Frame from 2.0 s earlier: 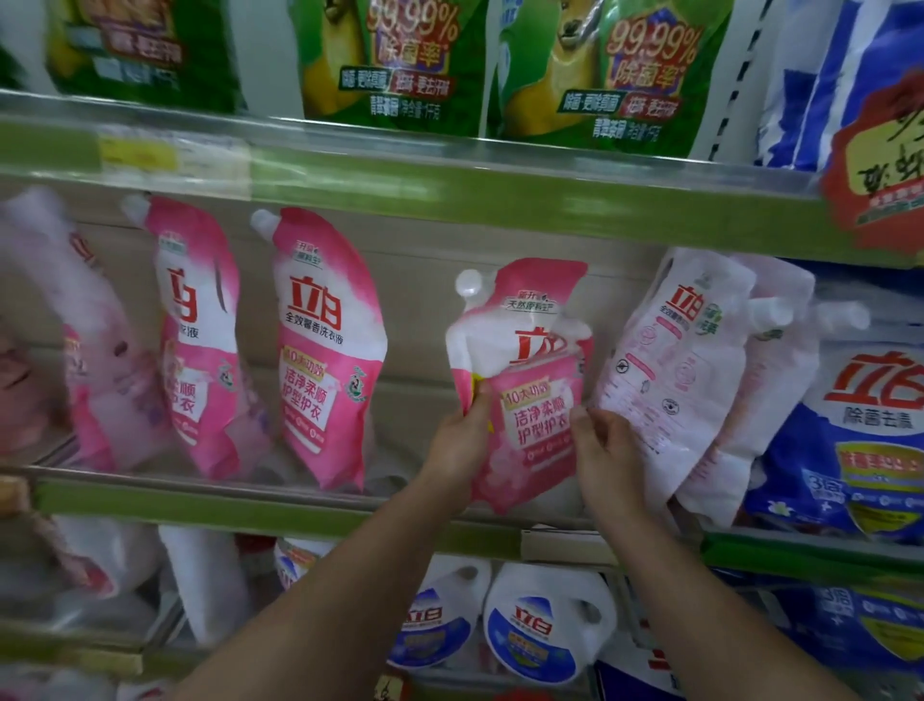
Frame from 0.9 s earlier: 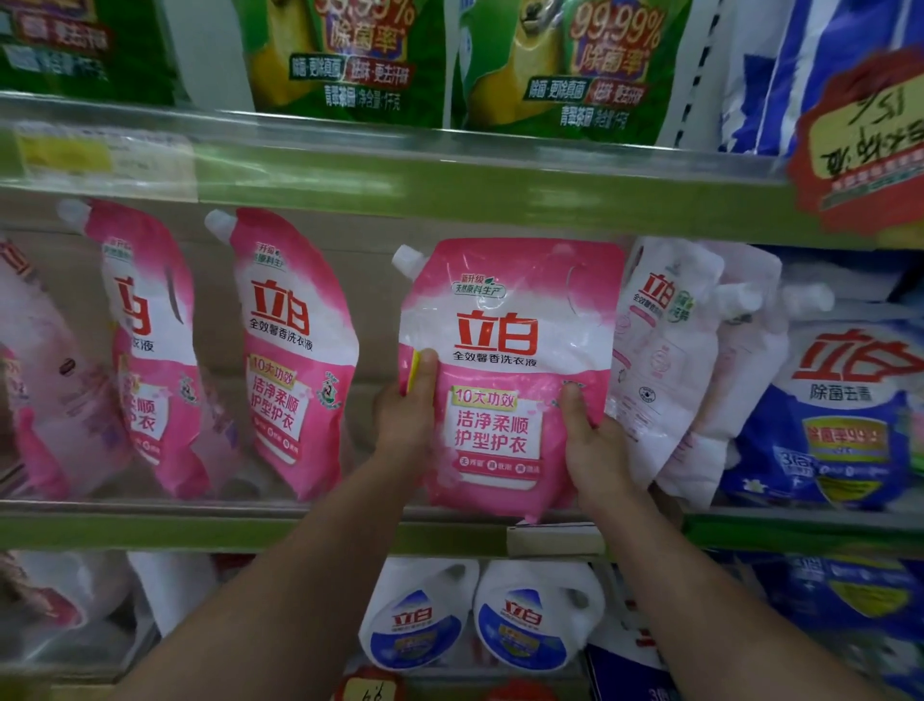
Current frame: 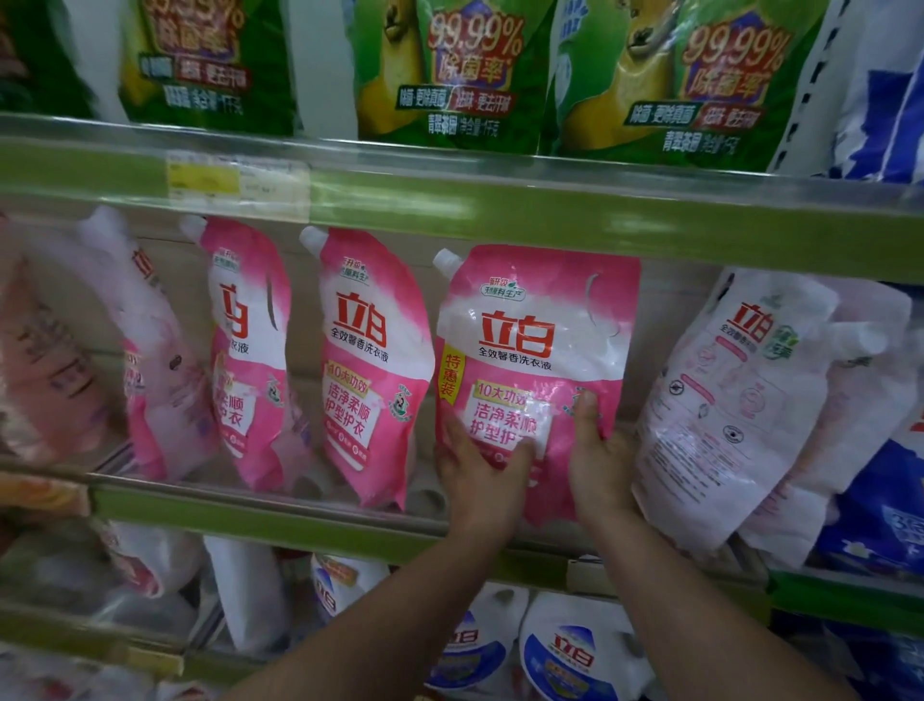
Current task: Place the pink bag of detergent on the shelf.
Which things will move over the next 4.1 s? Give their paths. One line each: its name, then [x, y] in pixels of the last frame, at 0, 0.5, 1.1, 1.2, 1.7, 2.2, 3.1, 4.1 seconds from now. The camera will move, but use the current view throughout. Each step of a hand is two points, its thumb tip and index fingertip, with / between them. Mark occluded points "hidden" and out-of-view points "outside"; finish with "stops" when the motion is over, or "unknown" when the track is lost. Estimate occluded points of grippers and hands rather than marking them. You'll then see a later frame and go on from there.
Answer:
pink detergent pouch: [531, 379] [519, 370] [513, 374] [514, 370] [507, 367] stops
left hand: [528, 432]/[443, 399] [504, 422]/[434, 391] [493, 431]/[437, 406] [495, 434]/[433, 405] [497, 440]/[430, 411] [507, 464]/[455, 424] [515, 469]/[478, 446] [712, 515]/[656, 453]
right hand: [583, 390]/[552, 414] [509, 430]/[522, 410] [501, 451]/[512, 425] [502, 451]/[510, 425] [502, 455]/[509, 425] [498, 465]/[516, 428] [505, 464]/[527, 427] [727, 452]/[717, 487]

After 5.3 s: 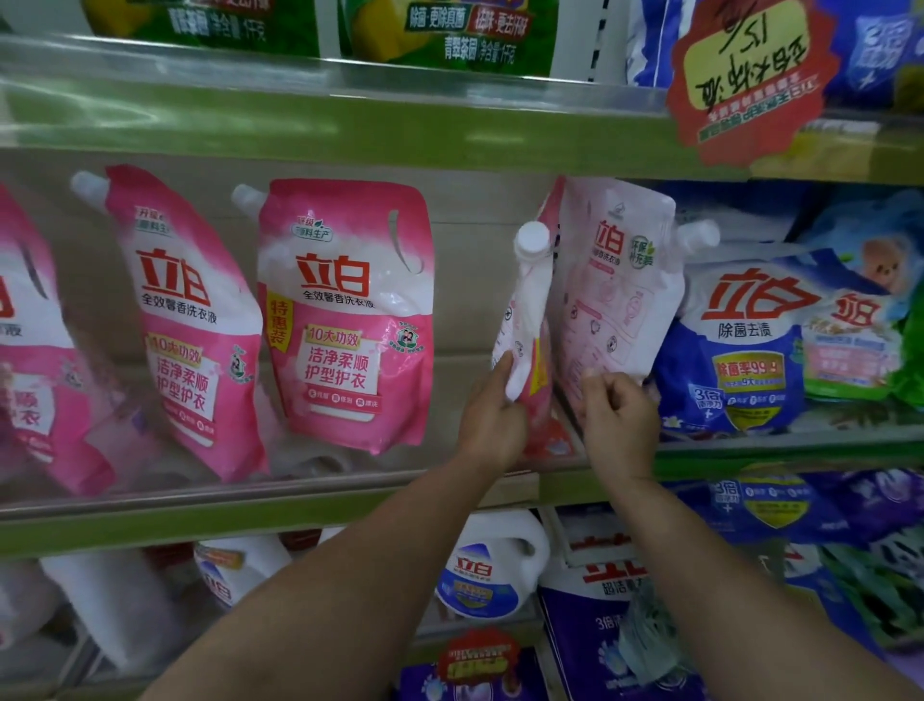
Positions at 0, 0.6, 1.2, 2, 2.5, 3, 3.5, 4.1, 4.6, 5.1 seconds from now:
pink detergent pouch: [528, 332] [524, 331] [525, 338] [561, 323] [530, 307] [523, 309] [512, 311] stops
left hand: [517, 405]/[514, 354] [452, 413]/[465, 400] [436, 410]/[450, 407] [490, 391]/[469, 366] [501, 405]/[452, 357] [518, 436]/[462, 372] [521, 455]/[463, 387] [521, 449]/[466, 382] [527, 448]/[482, 381] [572, 445]/[536, 395]
right hand: [590, 369]/[586, 406] [570, 352]/[540, 359] [567, 356]/[542, 368] [610, 342]/[589, 367] [575, 319]/[558, 332] [510, 360]/[527, 341] [489, 369]/[501, 350] [493, 385]/[509, 357] [497, 387]/[510, 361] [545, 402]/[556, 404]

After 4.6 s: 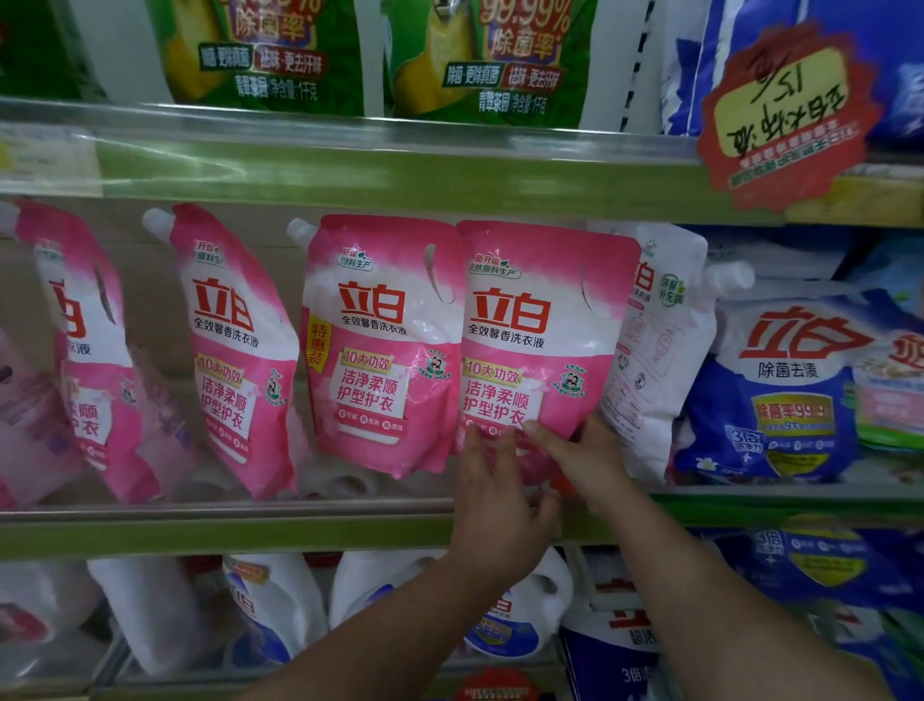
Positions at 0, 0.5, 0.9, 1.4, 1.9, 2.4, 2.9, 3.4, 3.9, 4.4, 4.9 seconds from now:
pink detergent pouch: [661, 344] [661, 344] [677, 347] [668, 353] [668, 360] [695, 343] [701, 337] [710, 363] [778, 391] [793, 398] [796, 400]
left hand: [551, 484]/[507, 412] [597, 484]/[561, 430] [605, 509]/[574, 446] [631, 520]/[599, 446] [633, 504]/[605, 432] [686, 449]/[609, 399] [670, 439]/[602, 384] [651, 441]/[654, 404] [644, 484]/[652, 464] [622, 469]/[623, 456] [616, 385]/[641, 417]
right hand: [522, 419]/[537, 393] [571, 437]/[582, 440] [601, 439]/[607, 451] [636, 461]/[639, 467] [641, 453]/[652, 445] [691, 442]/[699, 442] [696, 435]/[698, 433] [706, 403]/[686, 424] [749, 403]/[667, 409] [735, 418]/[681, 417] [770, 417]/[756, 440]

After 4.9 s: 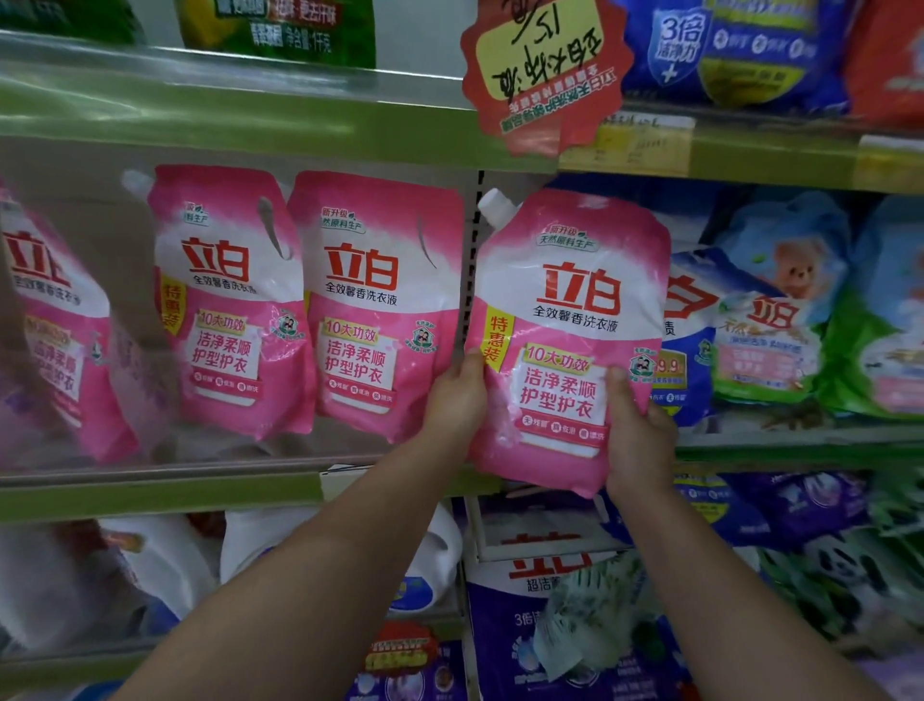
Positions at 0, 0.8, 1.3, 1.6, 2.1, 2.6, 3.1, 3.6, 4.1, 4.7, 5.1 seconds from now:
pink detergent pouch: [563, 341] [520, 307] [520, 309] [524, 313] [516, 304] [518, 306] stops
left hand: [472, 342]/[495, 373] [518, 401]/[446, 359] [521, 421]/[446, 357] [525, 432]/[444, 362] [557, 449]/[482, 378] [546, 443]/[477, 370] [539, 440]/[470, 370] [533, 420]/[450, 366] [530, 415]/[455, 372] [502, 418]/[498, 407] [462, 411]/[475, 434]
right hand: [604, 368]/[593, 391] [553, 324]/[536, 338] [501, 404]/[524, 353] [503, 398]/[527, 359] [488, 382]/[520, 345] [523, 372]/[539, 362] [520, 377]/[541, 363] [528, 407]/[542, 407] [529, 406]/[542, 406] [534, 398]/[563, 389] [505, 401]/[520, 399]

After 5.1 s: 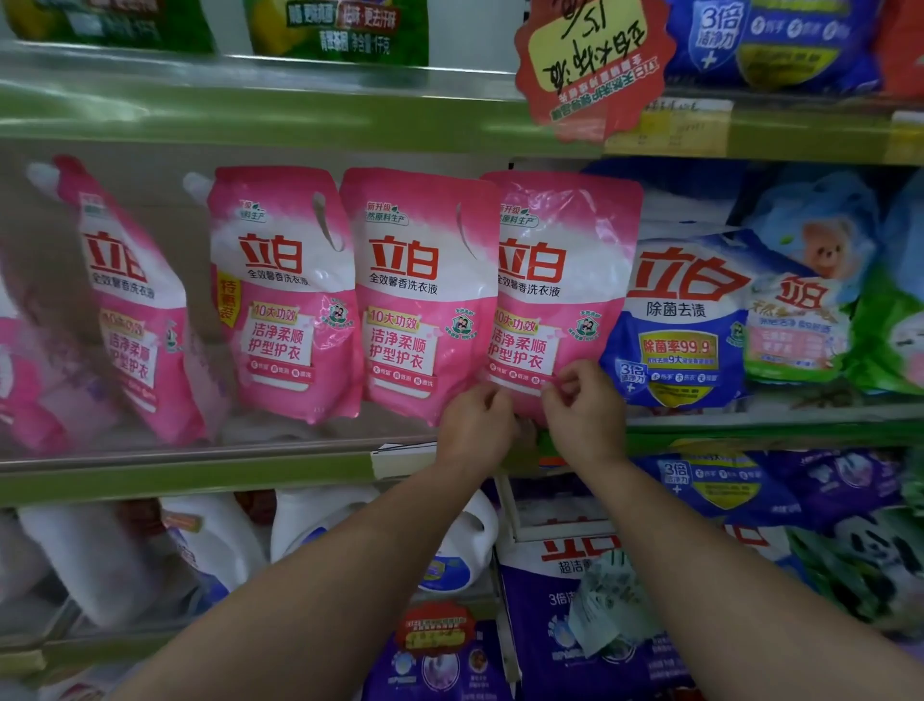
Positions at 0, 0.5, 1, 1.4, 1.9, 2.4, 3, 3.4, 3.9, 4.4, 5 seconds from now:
pink detergent pouch: [286, 293] [286, 293] [286, 293] [284, 292] [291, 293] [287, 293] [282, 297] [290, 296] [314, 300] [319, 301] [327, 303]
pink detergent pouch: [133, 306] [133, 306] [133, 306] [133, 306] [133, 306] [133, 306] [136, 293] [138, 287] [140, 286] [156, 291] [163, 289]
left hand: [503, 391]/[518, 412] [438, 398]/[446, 409] [397, 420]/[389, 402] [355, 404]/[305, 365] [371, 397]/[301, 360] [270, 413]/[219, 388] [212, 395]/[110, 362] [219, 389]/[128, 354] [216, 383]/[132, 350] [235, 375]/[157, 350] [239, 364]/[164, 347]
right hand: [542, 381]/[557, 379] [477, 396]/[485, 390] [441, 414]/[453, 402] [410, 398]/[430, 369] [380, 384]/[397, 349] [325, 398]/[341, 376] [306, 355]/[333, 328] [321, 364]/[341, 333] [371, 368]/[371, 334] [324, 382]/[368, 350] [330, 388]/[345, 361]

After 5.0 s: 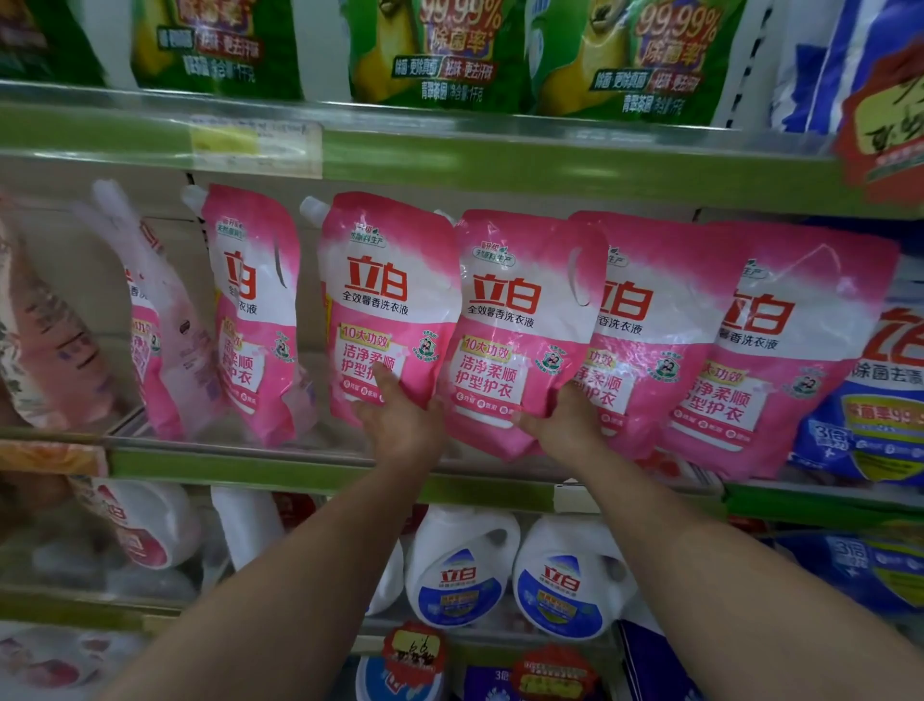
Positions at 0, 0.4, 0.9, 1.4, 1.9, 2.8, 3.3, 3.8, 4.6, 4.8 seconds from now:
pink detergent pouch: [780, 350] [780, 350] [780, 350] [774, 351] [777, 349] [770, 346] [759, 341] [766, 342] [775, 344] [775, 344]
left hand: [437, 382]/[370, 359] [443, 369]/[370, 362] [527, 430]/[501, 398] [535, 435]/[530, 434] [548, 435]/[533, 430] [629, 451]/[602, 386] [653, 453]/[602, 382] [644, 464]/[599, 388] [465, 398]/[442, 391] [439, 394]/[367, 370]
right hand: [512, 415]/[523, 389] [509, 412]/[537, 383] [621, 426]/[649, 428] [633, 431]/[643, 451] [637, 431]/[668, 431] [706, 429]/[775, 407] [708, 422]/[762, 397] [715, 424]/[772, 421] [524, 409]/[560, 376] [523, 414]/[560, 375]

